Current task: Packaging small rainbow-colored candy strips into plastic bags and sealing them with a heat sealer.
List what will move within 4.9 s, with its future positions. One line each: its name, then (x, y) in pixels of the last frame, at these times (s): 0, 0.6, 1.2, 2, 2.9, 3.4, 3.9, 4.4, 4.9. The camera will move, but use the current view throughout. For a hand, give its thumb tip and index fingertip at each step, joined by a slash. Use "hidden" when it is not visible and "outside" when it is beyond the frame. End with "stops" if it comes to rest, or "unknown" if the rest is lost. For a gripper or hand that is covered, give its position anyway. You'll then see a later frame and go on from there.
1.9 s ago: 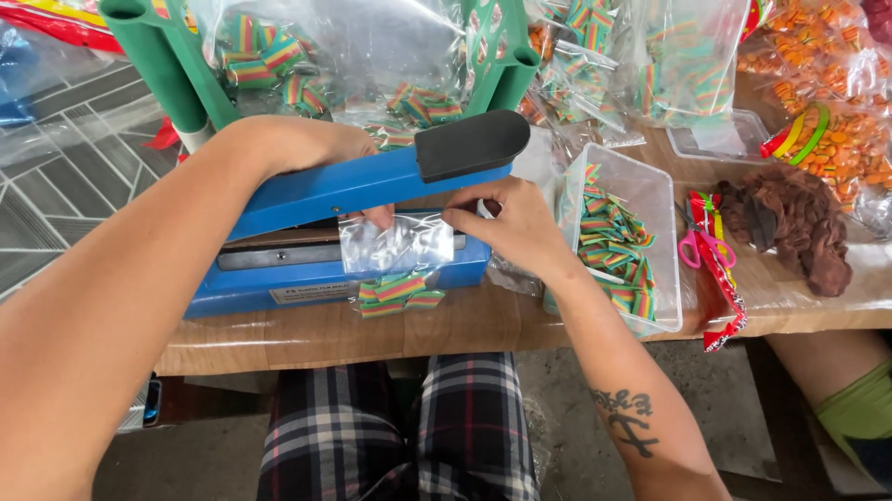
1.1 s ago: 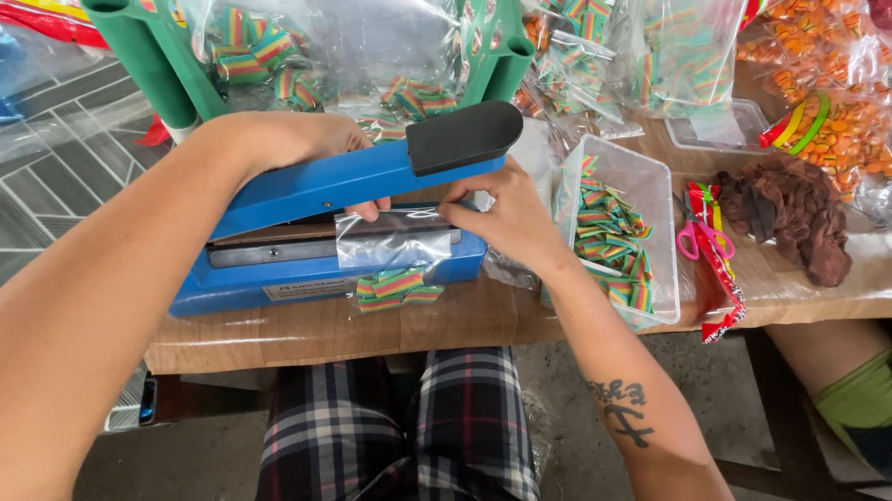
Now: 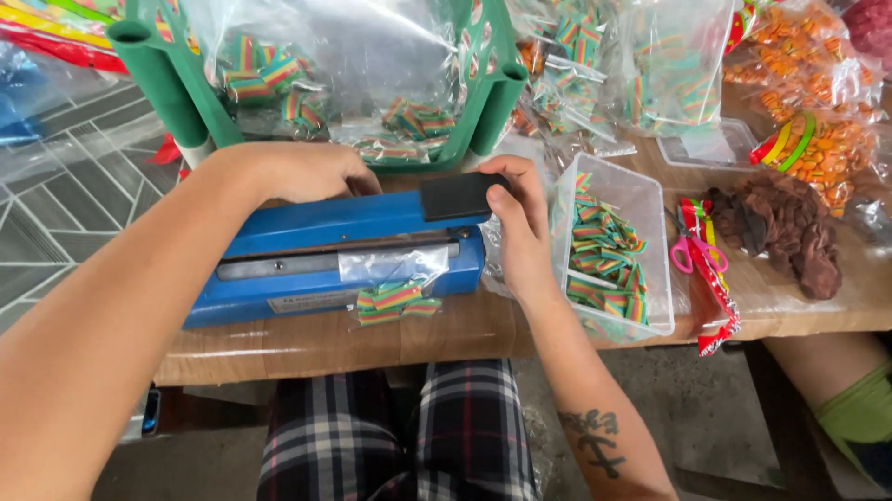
blue heat sealer: (334, 250) (322, 252) (322, 253) (322, 257) (324, 254) (322, 249) (327, 257) (321, 261) (317, 246)
small clear bag of rainbow candy: (396, 280) (399, 332) stops
left hand: (374, 209)/(380, 213) (403, 178)/(401, 199) (479, 165)/(435, 214) (476, 169)/(432, 226) (479, 168)/(433, 227) (480, 173)/(435, 223) (485, 174)/(440, 226) (486, 188)/(474, 186) (355, 308)/(354, 285)
right hand: (496, 180)/(482, 166) (503, 200)/(472, 181) (503, 197)/(477, 176) (505, 197)/(476, 177) (505, 197)/(477, 174) (505, 197)/(478, 177) (509, 200)/(483, 177) (504, 203)/(477, 181) (502, 198)/(471, 179)

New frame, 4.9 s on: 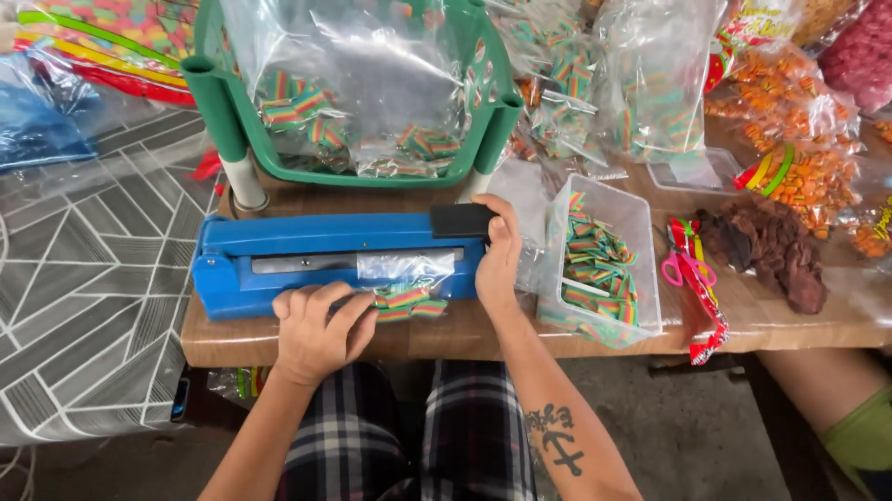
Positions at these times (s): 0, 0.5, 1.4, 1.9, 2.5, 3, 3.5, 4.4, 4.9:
blue heat sealer: (341, 259) (343, 260) (355, 237) stops
small clear bag of rainbow candy: hidden hidden hidden hidden (297, 50) (299, 41) (359, 108) (513, 278) (543, 257)
white plastic tweezers: (584, 288) (584, 288) (584, 288) (584, 288) (584, 288) (584, 288) (584, 288) (584, 288) (613, 278)
left hand: (373, 315)/(373, 295) (366, 305)/(370, 289) (370, 306)/(370, 290) (310, 210)/(308, 218) (281, 66)/outside outside unknown
right hand: (505, 218)/(477, 202) (506, 211)/(479, 197) (479, 265)/(494, 243) (487, 307)/(485, 291) (483, 308)/(480, 293) (484, 304)/(478, 291) (585, 188)/(670, 101) (600, 250)/(594, 241) (621, 276)/(611, 275)

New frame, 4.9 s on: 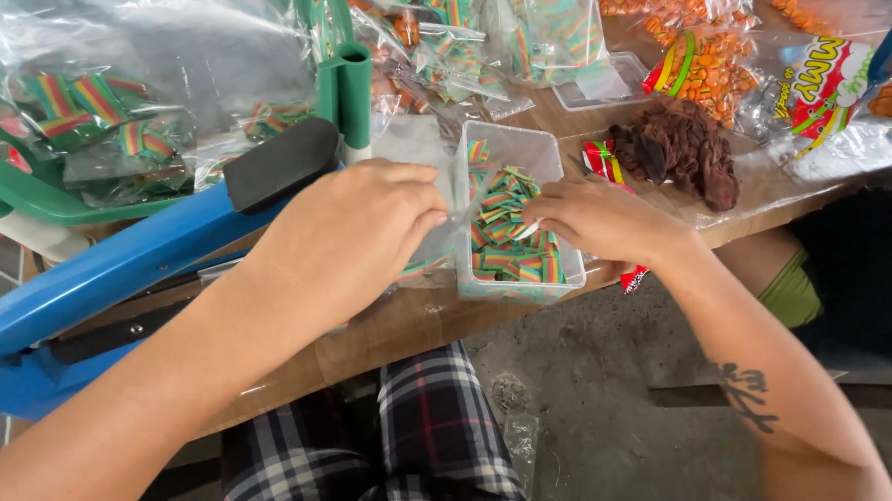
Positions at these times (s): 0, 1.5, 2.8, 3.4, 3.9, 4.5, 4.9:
small clear bag of rainbow candy: (432, 244) (474, 200) (484, 237) (468, 215) (467, 218) (499, 232) (501, 224)
white plastic tweezers: (530, 230) (556, 191) (504, 206) (510, 239) (506, 250) (509, 218) (513, 184)
rainbow candy strip: hidden (541, 208) (480, 231) hidden hidden hidden hidden
rainbow candy strip: hidden hidden hidden hidden hidden (564, 206) (484, 206)
left hand: (443, 216)/(419, 237) (466, 211)/(460, 222) (477, 259)/(470, 263) (447, 231)/(449, 235) (449, 237)/(448, 237) (488, 251)/(478, 260) (486, 238)/(485, 240)
right hand: (538, 225)/(528, 225) (567, 179)/(555, 182) (524, 199)/(500, 189) (514, 233)/(503, 241) (506, 250)/(497, 254) (573, 195)/(552, 193) (529, 176)/(511, 163)

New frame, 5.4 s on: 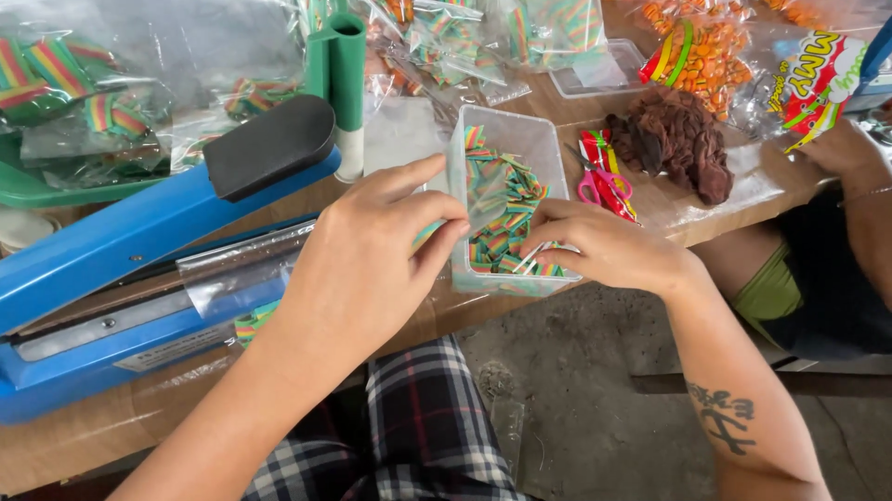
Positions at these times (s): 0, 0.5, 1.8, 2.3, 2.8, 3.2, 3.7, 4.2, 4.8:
small clear bag of rainbow candy: (467, 206) (479, 205) (459, 188) (462, 192) (475, 196) (475, 190) (472, 190) (476, 193) (472, 199)
white plastic tweezers: (534, 257) (507, 254) (491, 227) (493, 238) (500, 241) (491, 231) (501, 214) (521, 235) hidden
left hand: (456, 225)/(459, 226) (463, 223)/(464, 226) (458, 207)/(449, 217) (460, 210)/(450, 222) (467, 218)/(459, 224) stops
right hand: (529, 263)/(516, 260) (510, 264)/(495, 250) (502, 245)/(487, 242) (504, 244)/(489, 239) (512, 257)/(493, 242) (504, 231)/(500, 233) (521, 210)/(515, 221) (538, 254)/(535, 243) (508, 240)/(515, 255)

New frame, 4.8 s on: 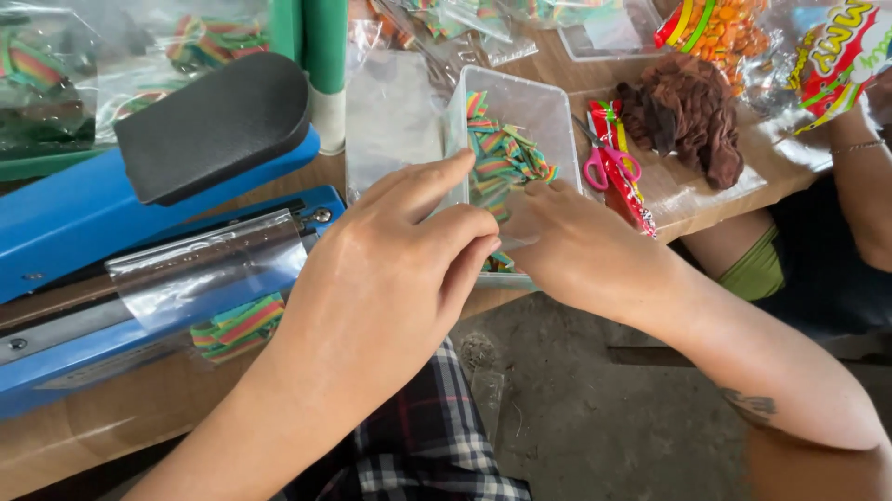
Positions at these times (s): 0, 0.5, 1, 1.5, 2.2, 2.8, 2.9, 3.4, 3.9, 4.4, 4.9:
small clear bag of rainbow candy: (219, 285) (219, 285) (219, 285) (219, 285) (219, 295) (325, 381) (430, 362) hidden hidden hidden hidden
small clear bag of rainbow candy: (495, 209) (483, 199) (499, 179) (501, 179) outside (94, 498) outside (185, 431) (156, 445) (230, 435) (231, 364)
white plastic tweezers: hidden hidden (606, 163) (634, 125) (481, 193) stops
left hand: (484, 231)/(473, 243) (477, 224)/(463, 240) (489, 216)/(477, 230) (503, 196)/(505, 213) outside outside outside unknown
right hand: (517, 238)/(525, 256) (553, 240)/(552, 245) (589, 164)/(586, 162) (607, 144)/(610, 119) (269, 221)/(263, 196) (409, 301)/(414, 307) (473, 262)/(477, 267) (382, 373)/(317, 238) (418, 382)/(350, 338) (424, 337)/(436, 293) (365, 329)/(337, 330)

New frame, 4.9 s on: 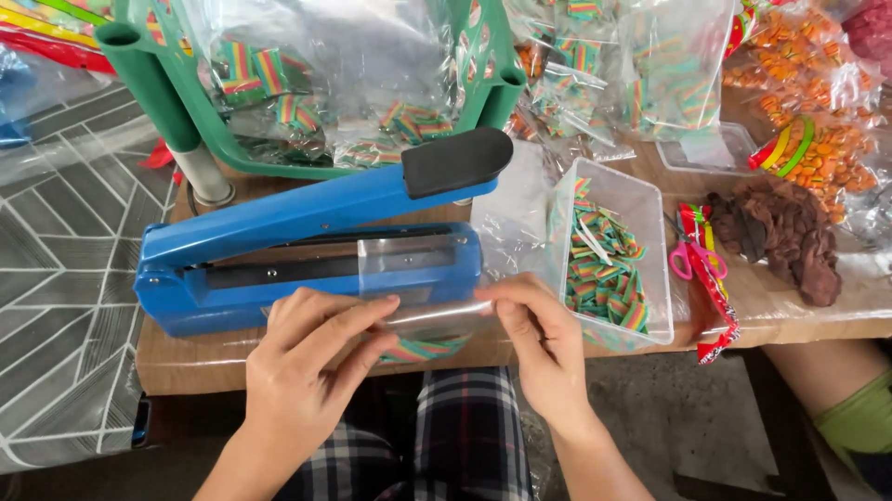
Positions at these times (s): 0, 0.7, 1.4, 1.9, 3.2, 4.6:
small clear bag of rainbow candy: (415, 303) (395, 282) (397, 277) (397, 279) (396, 280) hidden
left hand: (389, 333)/(391, 303) (307, 204)/(272, 193) (387, 238)/(384, 226) (378, 253)/(360, 234) (376, 244)/(385, 245) (523, 170)/(481, 203)
right hand: (503, 305)/(481, 302) (433, 245)/(430, 251) (442, 236)/(434, 237) (445, 227)/(442, 231) (499, 201)/(498, 114) (500, 207)/(477, 181)

